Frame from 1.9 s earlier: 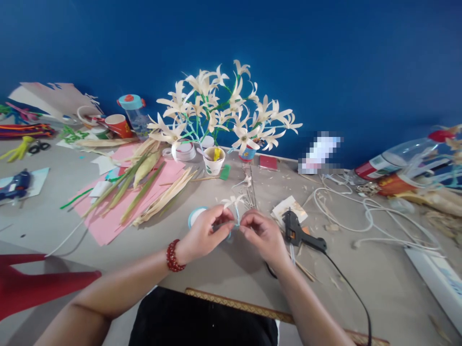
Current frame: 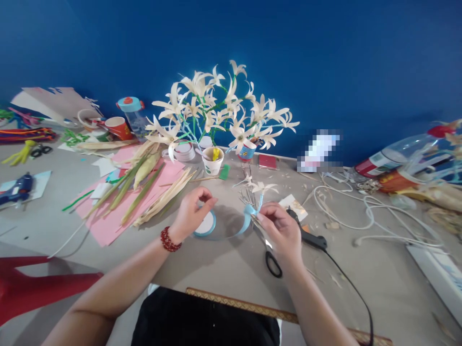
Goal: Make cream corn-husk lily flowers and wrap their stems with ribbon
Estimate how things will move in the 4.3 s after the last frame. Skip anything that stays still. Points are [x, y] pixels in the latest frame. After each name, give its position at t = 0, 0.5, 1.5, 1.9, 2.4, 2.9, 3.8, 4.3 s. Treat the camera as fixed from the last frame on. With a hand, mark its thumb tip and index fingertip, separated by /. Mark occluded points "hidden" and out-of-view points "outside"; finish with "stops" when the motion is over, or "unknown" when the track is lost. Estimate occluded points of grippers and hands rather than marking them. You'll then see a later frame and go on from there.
cream corn-husk lily with blue ribbon-wrapped stem: [261, 191] [257, 193] [241, 200] [231, 212] [233, 220] [231, 223] stops
large black-handled scissors: [269, 250] [269, 250] [269, 250] [269, 250] [269, 250] [269, 254] [274, 311] [250, 283]
left hand: [214, 198]/[212, 201] [209, 193]/[202, 205] [238, 225]/[237, 228] [235, 240]/[232, 244] [238, 246]/[236, 248] [239, 247]/[239, 248] [238, 247]/[238, 251] [237, 250]/[238, 253]
right hand: [260, 214]/[260, 218] [258, 216]/[257, 221] [243, 224]/[244, 227] [238, 233]/[241, 234] [241, 238]/[244, 242] [278, 252]/[280, 252] [277, 324]/[286, 340] [252, 288]/[259, 301]

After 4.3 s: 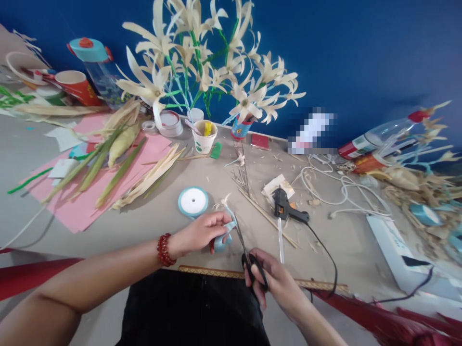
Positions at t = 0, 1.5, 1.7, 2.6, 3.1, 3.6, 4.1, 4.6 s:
large black-handled scissors: [248, 258] [244, 251] [244, 251] [243, 250] [243, 250] [247, 252] [268, 244] [264, 251]
left hand: [232, 228]/[232, 230] [234, 226]/[228, 232] [233, 225]/[227, 233] [232, 229]/[227, 235] [233, 228]/[228, 235] [230, 227]/[228, 234] [204, 176]/[214, 174] [240, 217]/[229, 211]
right hand: [247, 262]/[251, 271] [237, 257]/[253, 265] [237, 255]/[253, 265] [239, 254]/[251, 264] [239, 253]/[253, 264] [245, 258]/[253, 264] [265, 251]/[265, 254] [260, 259]/[261, 262]

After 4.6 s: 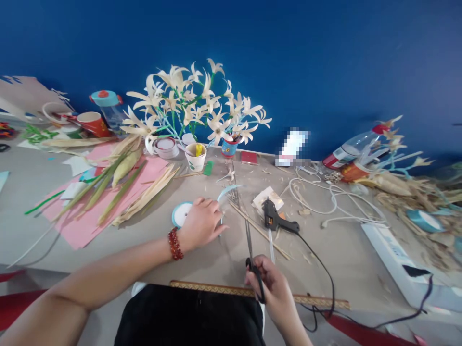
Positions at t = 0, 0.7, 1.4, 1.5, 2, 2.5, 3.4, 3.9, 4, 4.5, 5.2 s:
cream corn-husk lily with blue ribbon-wrapped stem: [219, 211] [218, 203] [200, 221] [202, 222] [204, 225] [205, 224] [205, 223] [205, 221] [205, 220] [207, 214] [213, 217]
large black-handled scissors: [252, 261] [248, 258] [227, 253] [228, 253] [229, 254] [230, 253] [231, 253] [230, 252] [230, 252] [238, 250] [239, 246]
left hand: [228, 228]/[218, 223] [224, 213]/[218, 217] [213, 228]/[217, 228] [215, 230]/[219, 230] [217, 232]/[221, 232] [219, 231]/[223, 231] [221, 230]/[223, 230] [220, 229]/[220, 229] [220, 228]/[220, 228] [218, 223]/[219, 223] [220, 229]/[222, 231]
right hand: [246, 269]/[251, 274] [245, 275]/[244, 271] [237, 282]/[221, 275] [237, 278]/[222, 273] [242, 282]/[226, 274] [240, 277]/[228, 271] [238, 274]/[228, 272] [240, 276]/[226, 270] [239, 273]/[228, 271] [237, 257]/[238, 266] [243, 253]/[242, 248]

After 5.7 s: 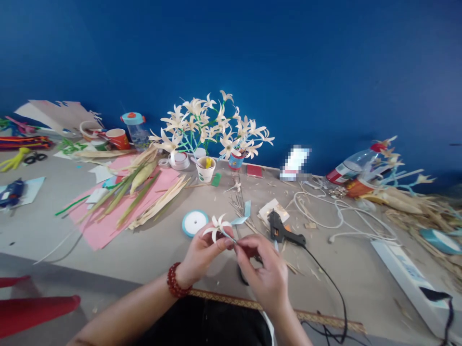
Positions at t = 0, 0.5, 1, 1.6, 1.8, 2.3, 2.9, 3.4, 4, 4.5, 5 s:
cream corn-husk lily with blue ribbon-wrapped stem: [219, 228] [218, 235] [219, 230] [213, 225] [214, 217] [219, 202] [224, 193] [229, 191] [221, 183] hidden hidden
left hand: [231, 239]/[230, 236] [232, 245]/[231, 248] [232, 237]/[232, 241] [227, 233]/[228, 237] [227, 226]/[227, 231] [232, 210]/[231, 217] [226, 205]/[224, 208] [219, 192]/[223, 194] [221, 186]/[220, 189] [218, 185]/[218, 189] [230, 189]/[228, 193]
right hand: [240, 248]/[239, 249] [237, 252]/[239, 256] [237, 250]/[239, 250] [237, 244]/[236, 251] [237, 235]/[234, 245] [242, 217]/[235, 230] [270, 223]/[265, 223] [294, 230]/[289, 232] [288, 229]/[284, 231] [285, 230]/[281, 232] [284, 230]/[279, 232]

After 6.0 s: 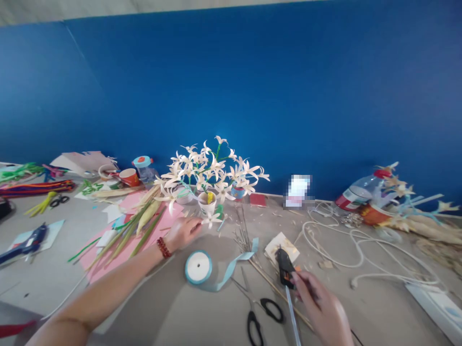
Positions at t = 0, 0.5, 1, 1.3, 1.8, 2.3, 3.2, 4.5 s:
cream corn-husk lily with blue ribbon-wrapped stem: [212, 220] [223, 226] stops
spool of light blue ribbon: [199, 267] [199, 267] [199, 267] [199, 267] [199, 267] [199, 267] [178, 277] [173, 271]
bundle of dried cream corn husks: [165, 241] [165, 241] [165, 241] [165, 241] [165, 241] [165, 241] [165, 241] [175, 230]
left hand: [201, 226]/[204, 225] [212, 225]/[213, 227] [205, 219]/[207, 221] [217, 251]/[220, 247] [236, 287]/[248, 265] [197, 265]/[202, 264] [170, 292]/[195, 271] [162, 249]/[163, 254]
right hand: [293, 277]/[292, 278] [289, 275]/[287, 277] [291, 275]/[289, 277] [250, 282]/[245, 283] [220, 293]/[214, 282] [268, 271]/[263, 265] [226, 276]/[221, 282] [191, 279]/[187, 269]

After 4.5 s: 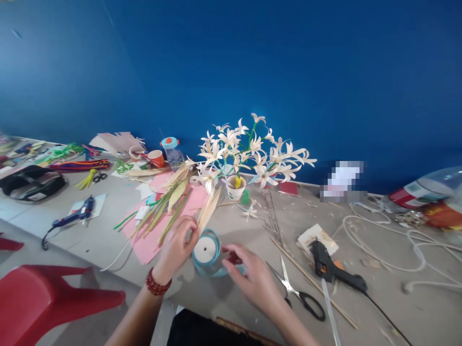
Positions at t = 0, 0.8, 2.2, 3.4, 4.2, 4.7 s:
bundle of dried cream corn husks: [206, 211] [224, 230] [263, 249] [260, 253] [257, 253] [261, 256]
left hand: [196, 229]/[196, 234] [212, 248]/[214, 240] [262, 254]/[262, 248] [253, 250]/[257, 263] [252, 244]/[257, 250] [262, 261]/[257, 251]
right hand: [226, 260]/[221, 250] [222, 246]/[222, 250] [275, 261]/[276, 276] [270, 259]/[266, 258] [276, 255]/[275, 268] [280, 258]/[279, 269]

